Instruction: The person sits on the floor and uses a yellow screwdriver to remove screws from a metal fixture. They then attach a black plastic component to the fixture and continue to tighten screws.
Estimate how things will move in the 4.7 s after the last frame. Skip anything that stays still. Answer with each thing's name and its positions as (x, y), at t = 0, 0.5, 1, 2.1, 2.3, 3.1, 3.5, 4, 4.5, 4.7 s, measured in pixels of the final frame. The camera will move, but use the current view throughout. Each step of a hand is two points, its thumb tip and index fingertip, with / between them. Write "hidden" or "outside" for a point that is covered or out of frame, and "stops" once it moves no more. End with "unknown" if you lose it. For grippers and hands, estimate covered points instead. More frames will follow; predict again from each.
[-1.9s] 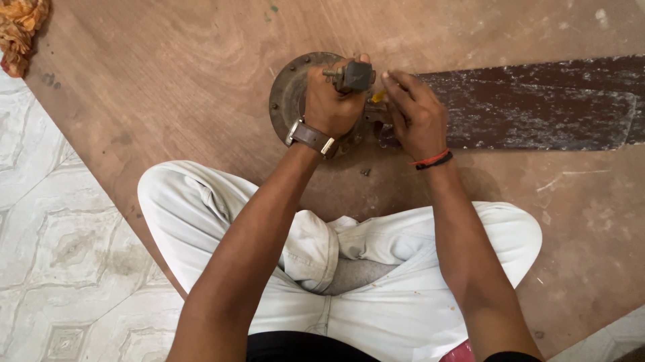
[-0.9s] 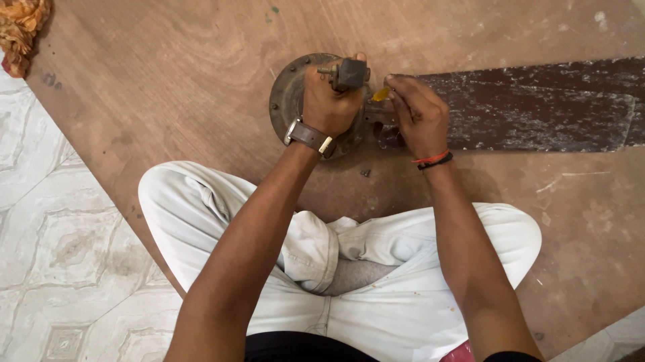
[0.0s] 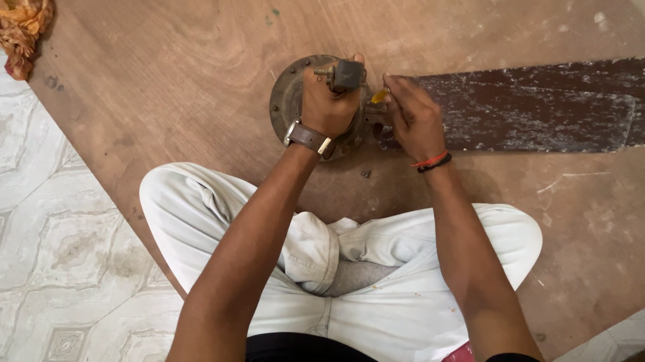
right hand: (387, 96)/(385, 76) (378, 103)/(398, 112) (393, 90)/(399, 92) (386, 99)/(393, 89) (385, 105)/(388, 90) (390, 103)/(388, 70) (389, 96)/(388, 75) (381, 100)/(399, 106) (385, 93)/(399, 103) (389, 94)/(387, 88)

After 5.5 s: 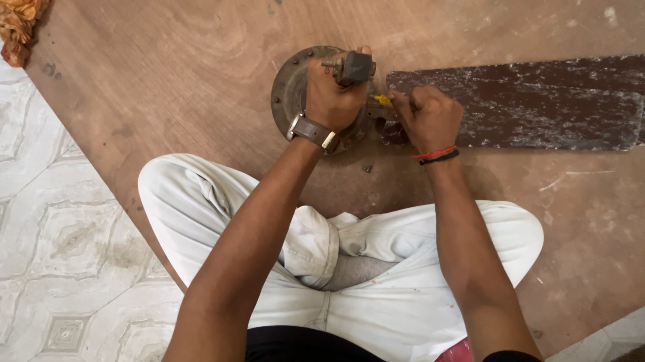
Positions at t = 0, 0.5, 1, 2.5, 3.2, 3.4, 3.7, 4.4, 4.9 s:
yellow screwdriver: (384, 101) (387, 103) (418, 82) (365, 152) (420, 108) (420, 110) (418, 111) (420, 114) (423, 114)
small dark screw: (367, 168) (367, 168) (367, 168) hidden (393, 101) (395, 102) (395, 101) (396, 106) (397, 98)
left hand: (369, 54)/(367, 74) (368, 56)/(367, 76) (364, 54)/(363, 68) (363, 57)/(369, 56) (366, 47)/(366, 59) (365, 46)/(366, 58) (366, 47)/(364, 61) stops
right hand: (390, 90)/(420, 113) (397, 83)/(401, 118) (425, 95)/(420, 91) (369, 162)/(370, 155) (405, 101)/(399, 93) (406, 100)/(397, 94) (404, 99)/(397, 94) (405, 102)/(400, 97) (404, 100)/(401, 88)

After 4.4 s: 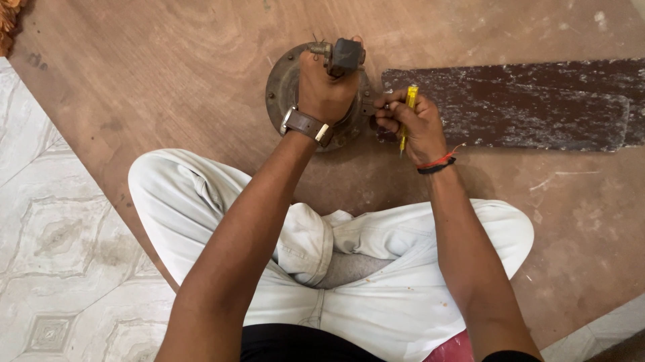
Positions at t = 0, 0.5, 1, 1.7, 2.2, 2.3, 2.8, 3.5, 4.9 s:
yellow screwdriver: (408, 115) (411, 114) (403, 113) (384, 111) (370, 115) (369, 116) (378, 111) (372, 112) (379, 115)
left hand: (358, 49)/(355, 67) (355, 54)/(356, 64) (360, 54)/(364, 56) (359, 59)/(370, 51) (370, 67)/(371, 69) (371, 66)/(375, 62) (373, 66)/(376, 65) (375, 61)/(374, 70) (368, 71)/(374, 67)
right hand: (394, 103)/(389, 98) (393, 100)/(390, 89) (382, 106)/(383, 103) (378, 115)/(375, 101) (375, 120)/(367, 106) (376, 121)/(367, 108) (368, 114)/(381, 114) stops

